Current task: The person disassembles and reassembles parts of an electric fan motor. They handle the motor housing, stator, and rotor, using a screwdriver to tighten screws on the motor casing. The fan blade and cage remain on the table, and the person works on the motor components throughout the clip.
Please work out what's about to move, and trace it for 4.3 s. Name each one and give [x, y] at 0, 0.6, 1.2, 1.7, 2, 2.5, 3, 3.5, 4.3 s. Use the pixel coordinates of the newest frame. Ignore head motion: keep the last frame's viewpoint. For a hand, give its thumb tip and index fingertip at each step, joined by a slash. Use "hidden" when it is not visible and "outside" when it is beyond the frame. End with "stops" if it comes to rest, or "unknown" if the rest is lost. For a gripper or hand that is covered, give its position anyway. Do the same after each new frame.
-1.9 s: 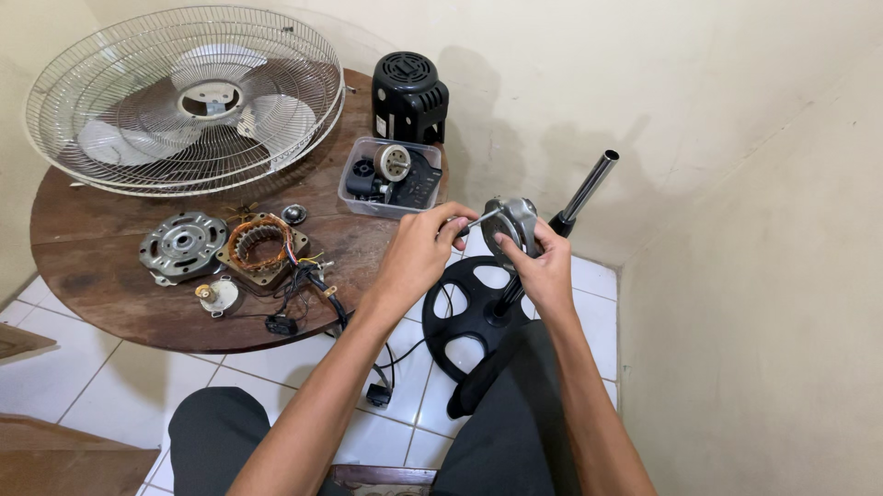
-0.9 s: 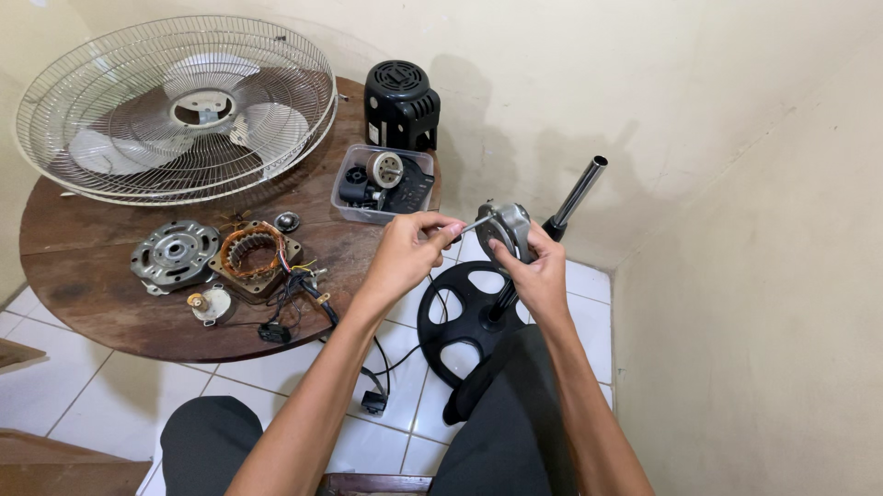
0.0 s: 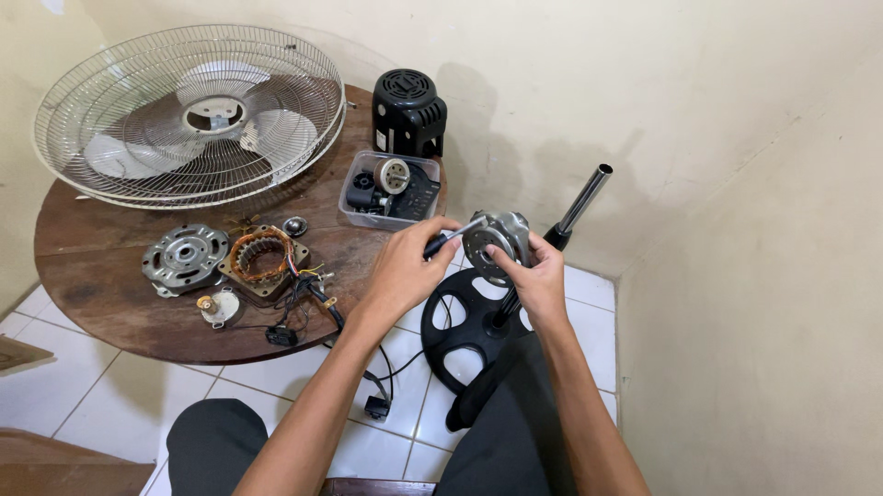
black-handled screwdriver: [448, 237] [456, 227] [450, 220] [443, 220] [436, 217] [431, 214] [431, 214] [441, 218] [475, 226]
round metal motor end cover: [497, 247] [480, 266] [481, 267] [482, 260] [473, 256] [473, 253] [473, 253] [474, 264] [502, 231]
left hand: [457, 242]/[456, 228] [478, 238]/[471, 228] [474, 231]/[472, 216] [465, 228]/[471, 229] [457, 223]/[466, 226] [452, 219]/[461, 221] [453, 220]/[461, 221] [464, 230]/[466, 229] [476, 231]/[493, 209]
right hand: [490, 249]/[495, 233] [480, 259]/[476, 240] [489, 255]/[482, 239] [499, 236]/[486, 225] [486, 240]/[486, 210] [488, 238]/[490, 208] [489, 237]/[488, 213] [495, 246]/[483, 235] [513, 232]/[512, 216]

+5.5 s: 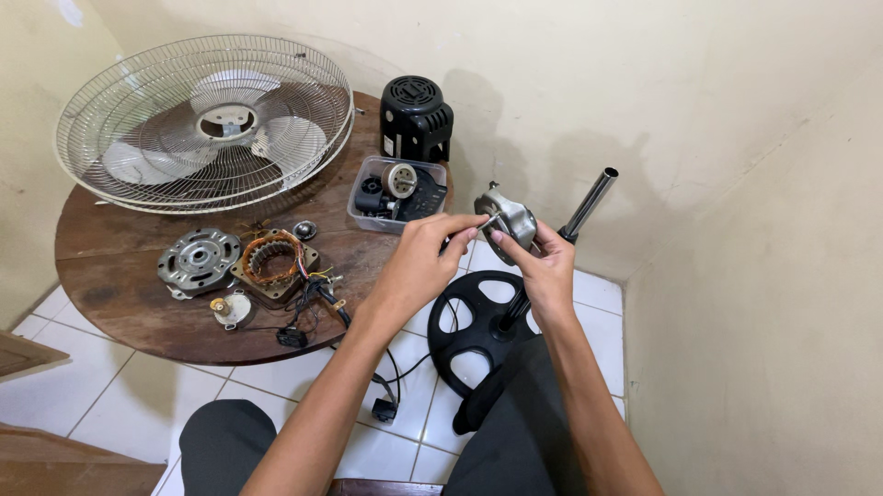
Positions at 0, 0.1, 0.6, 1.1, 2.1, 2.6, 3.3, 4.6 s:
black-handled screwdriver: [466, 233] [465, 231] [459, 236] [467, 236] [463, 229] [464, 234] [461, 237] [556, 224]
round metal motor end cover: [506, 225] [505, 225] [498, 229] [496, 232] [495, 231] [494, 228] [494, 242] [592, 224]
left hand: [475, 229]/[485, 213] [471, 231]/[481, 215] [463, 234]/[478, 218] [466, 244]/[480, 221] [468, 233]/[455, 234] [467, 232]/[447, 258] [471, 240]/[444, 250] [569, 225]/[567, 217]
right hand: [498, 236]/[503, 216] [496, 236]/[502, 217] [489, 241]/[494, 221] [488, 244]/[492, 225] [484, 239]/[488, 222] [483, 245]/[487, 223] [484, 249]/[485, 230] [582, 234]/[587, 216]

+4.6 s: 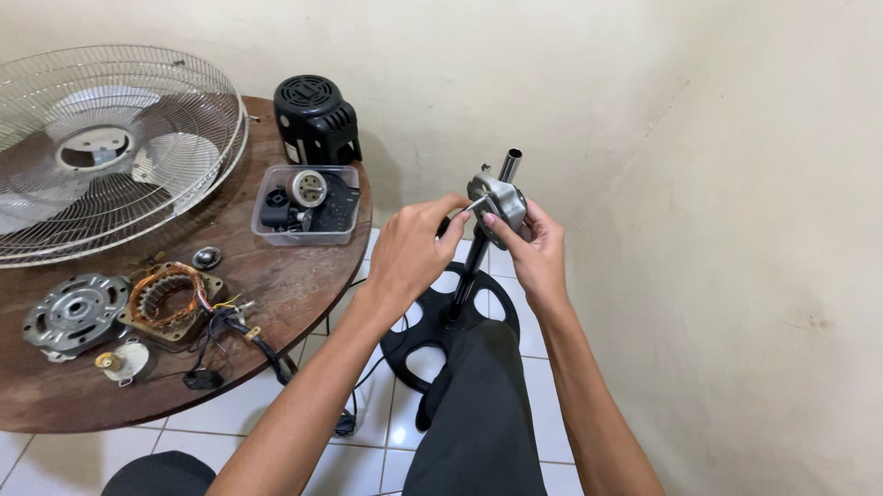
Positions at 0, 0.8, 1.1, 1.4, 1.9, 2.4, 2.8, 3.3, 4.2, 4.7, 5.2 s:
black-handled screwdriver: [457, 214] [463, 212] [450, 212] [426, 211] [413, 215] [406, 215] [403, 214] [399, 214] [391, 219] [372, 219] [367, 219]
round metal motor end cover: [498, 207] [505, 212] [486, 210] [473, 207] [458, 211] [452, 209] [449, 209] [445, 212] [432, 209] [423, 211] [417, 206]
left hand: [468, 213]/[467, 205] [469, 220]/[462, 210] [458, 218]/[460, 204] [441, 211]/[444, 199] [425, 225]/[430, 199] [422, 222]/[423, 198] [414, 216]/[420, 201] [408, 217]/[413, 200] [401, 219]/[408, 225] [381, 220]/[375, 213] [383, 214]/[388, 197]
right hand: [489, 218]/[493, 199] [494, 219]/[500, 200] [478, 217]/[483, 198] [465, 216]/[469, 194] [447, 217]/[451, 199] [444, 216]/[447, 196] [441, 220]/[445, 195] [438, 220]/[440, 196] [423, 226]/[427, 198] [414, 225]/[418, 198] [406, 223]/[410, 193]

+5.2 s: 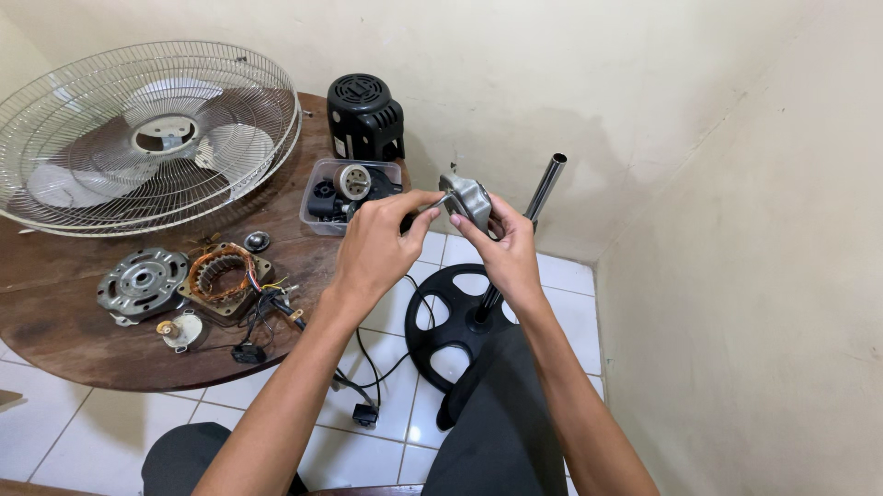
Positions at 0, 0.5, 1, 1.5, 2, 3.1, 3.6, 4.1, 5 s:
black-handled screwdriver: [421, 212] [419, 220] [414, 219] [416, 214] [405, 215] [379, 226] [289, 233] [252, 240] [288, 235]
round metal motor end cover: [466, 204] [459, 206] [460, 208] [460, 209] [454, 210] [431, 220] [352, 220] [311, 224] [336, 225]
left hand: [436, 209]/[442, 193] [424, 210]/[436, 215] [423, 229]/[417, 208] [428, 226]/[420, 214] [405, 230]/[415, 202] [388, 232]/[387, 215] [296, 239]/[296, 218] [266, 253]/[260, 221] [294, 237]/[295, 217]
right hand: [455, 219]/[460, 190] [447, 226]/[452, 196] [451, 222]/[459, 188] [450, 222]/[454, 197] [445, 220]/[450, 193] [420, 230]/[426, 202] [340, 236]/[340, 210] [300, 230]/[298, 212] [325, 233]/[325, 212]

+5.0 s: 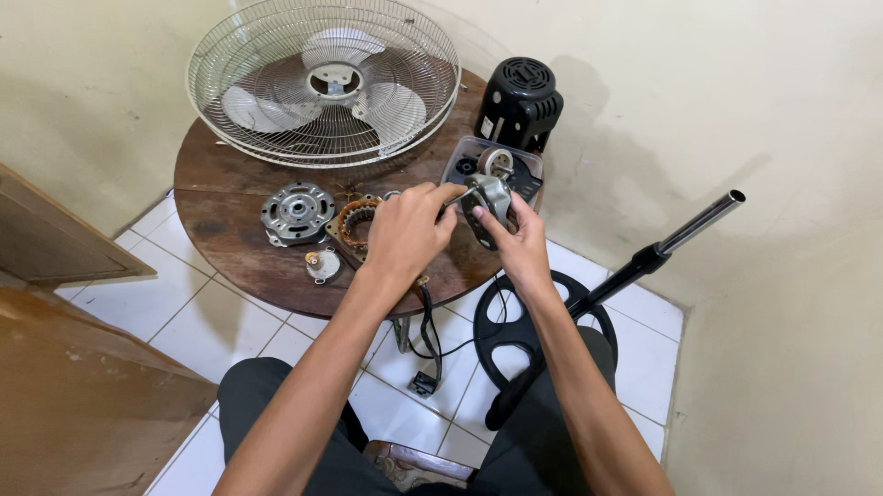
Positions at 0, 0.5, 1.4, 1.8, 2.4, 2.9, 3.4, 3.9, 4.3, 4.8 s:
black-handled screwdriver: [448, 205] [474, 211] [378, 205] [265, 214] [316, 203] [400, 211] [460, 212] [453, 236] [450, 225] [420, 202]
round metal motor end cover: [488, 207] [519, 206] [425, 192] [317, 190] [376, 184] [449, 201] [493, 214] [492, 239] [464, 267] [453, 256]
left hand: [453, 208]/[458, 190] [484, 210]/[495, 198] [398, 212]/[396, 180] [285, 213]/[280, 181] [331, 199]/[329, 179] [419, 206]/[425, 200] [454, 225]/[465, 203] [467, 241]/[469, 218] [465, 236]/[467, 192] [420, 186]/[404, 187]
right hand: [477, 212]/[481, 191] [505, 222]/[510, 194] [409, 207]/[412, 177] [303, 211]/[303, 179] [362, 201]/[363, 175] [439, 223]/[439, 196] [480, 233]/[483, 212] [489, 246]/[508, 196] [477, 244]/[470, 227] [469, 237]/[466, 222]

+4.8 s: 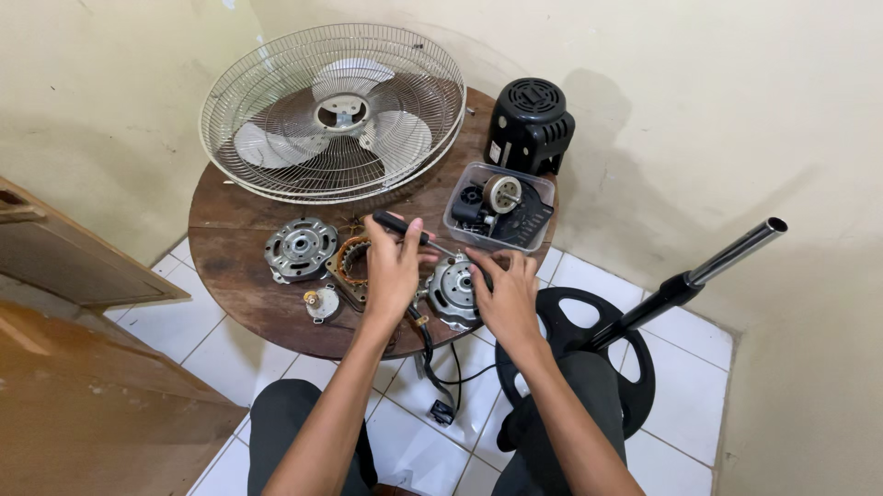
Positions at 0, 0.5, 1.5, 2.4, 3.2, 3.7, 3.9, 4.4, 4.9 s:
black-handled screwdriver: [418, 237] [444, 216] [467, 221] [469, 221] [462, 217] [463, 225] [459, 224] [463, 223] [459, 217]
left hand: [416, 222]/[402, 223] [459, 212]/[440, 205] [468, 214]/[483, 186] [472, 213]/[476, 192] [478, 213]/[456, 199] [475, 216]/[478, 196] [480, 216]/[449, 205] [474, 210]/[482, 191] [480, 216]/[477, 195]
right hand: [472, 271]/[470, 254] [456, 269]/[462, 242] [461, 253]/[466, 242] [457, 257]/[462, 243] [458, 259]/[467, 241] [462, 256]/[467, 243] [459, 258]/[467, 246] [460, 258]/[467, 244] [486, 257]/[471, 246]

